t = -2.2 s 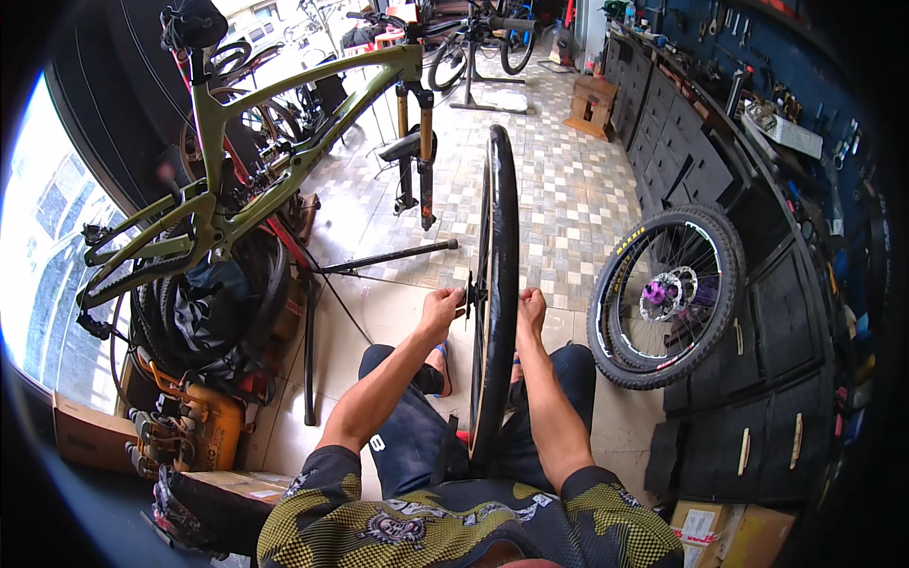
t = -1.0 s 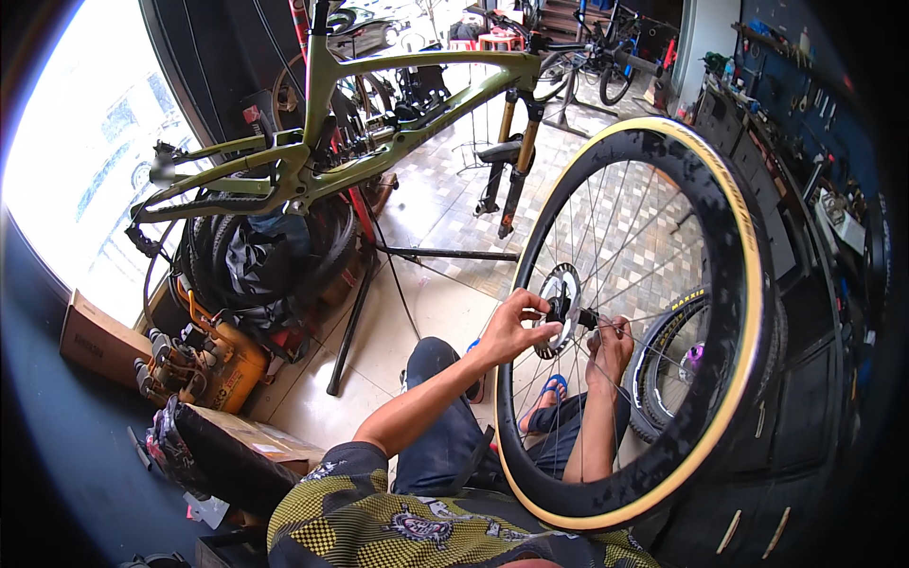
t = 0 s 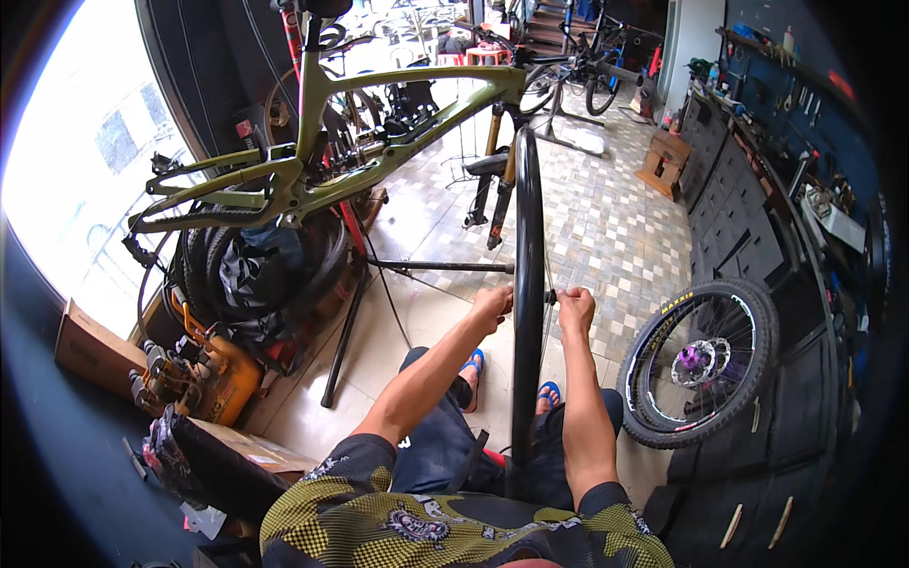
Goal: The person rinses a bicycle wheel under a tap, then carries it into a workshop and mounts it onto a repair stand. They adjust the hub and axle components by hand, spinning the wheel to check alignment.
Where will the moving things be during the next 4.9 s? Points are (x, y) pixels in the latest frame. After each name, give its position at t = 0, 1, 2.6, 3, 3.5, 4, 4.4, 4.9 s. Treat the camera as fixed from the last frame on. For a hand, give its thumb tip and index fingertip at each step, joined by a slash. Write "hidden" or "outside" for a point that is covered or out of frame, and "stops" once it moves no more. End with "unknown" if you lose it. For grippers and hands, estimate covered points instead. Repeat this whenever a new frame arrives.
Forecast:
black bicycle wheel with tan-wall tire: (528, 297) (545, 307) (543, 314) stops
left hand: (516, 285)/(512, 297) (517, 293)/(514, 302) (517, 300)/(514, 310) (517, 301)/(512, 310) (517, 298)/(511, 308) (518, 298)/(513, 308) stops
right hand: (560, 294)/(566, 300) (556, 304)/(562, 307) (556, 310)/(563, 315) stops

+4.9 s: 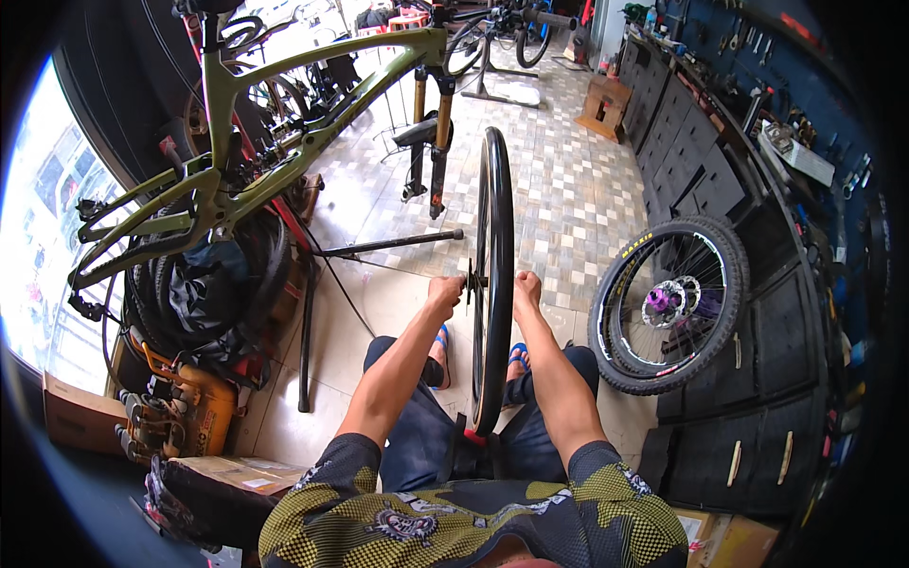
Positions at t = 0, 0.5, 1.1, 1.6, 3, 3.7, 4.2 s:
black bicycle wheel with tan-wall tire: (493, 281) (491, 294) (482, 298) stops
left hand: (466, 273)/(464, 283) (462, 286)/(462, 295) (461, 290)/(462, 300) (459, 295)/(459, 303) stops
right hand: (507, 277)/(514, 280) (497, 291)/(504, 295) (495, 292)/(502, 297) (494, 295)/(500, 300) stops

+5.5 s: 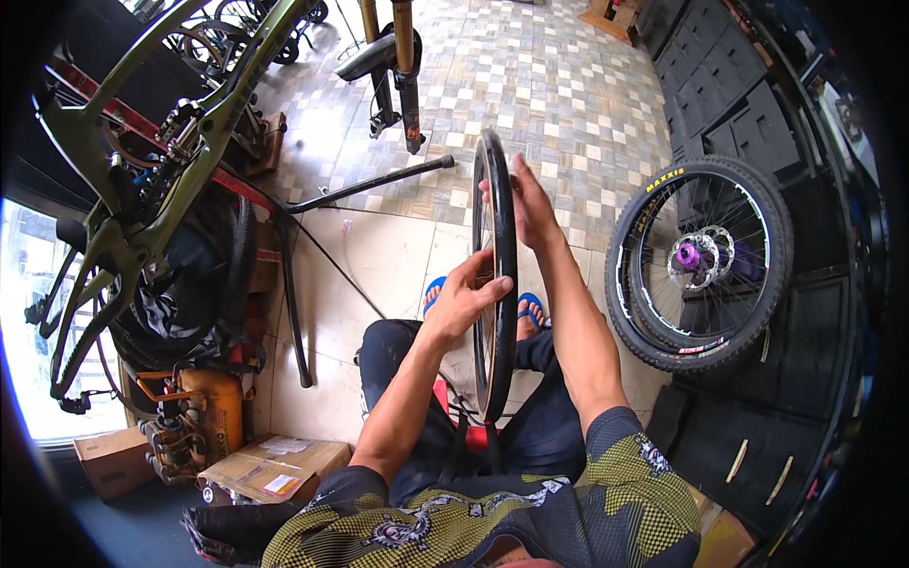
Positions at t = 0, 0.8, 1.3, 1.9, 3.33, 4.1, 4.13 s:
black bicycle wheel with tan-wall tire: (494, 263) (484, 231) (484, 260) (503, 259) (538, 231) (520, 233) (516, 233)
left hand: (512, 286)/(503, 255) (493, 356)/(486, 307) (470, 261)/(467, 234) (546, 293)/(519, 247) (647, 278)/(600, 228) (618, 284)/(574, 231) (608, 283)/(567, 230)
right hand: (514, 161)/(489, 176) (488, 282)/(486, 239) (492, 346)/(494, 295) (525, 365)/(523, 318) (609, 322)/(616, 302) (590, 331)/(594, 307) (585, 331)/(588, 306)

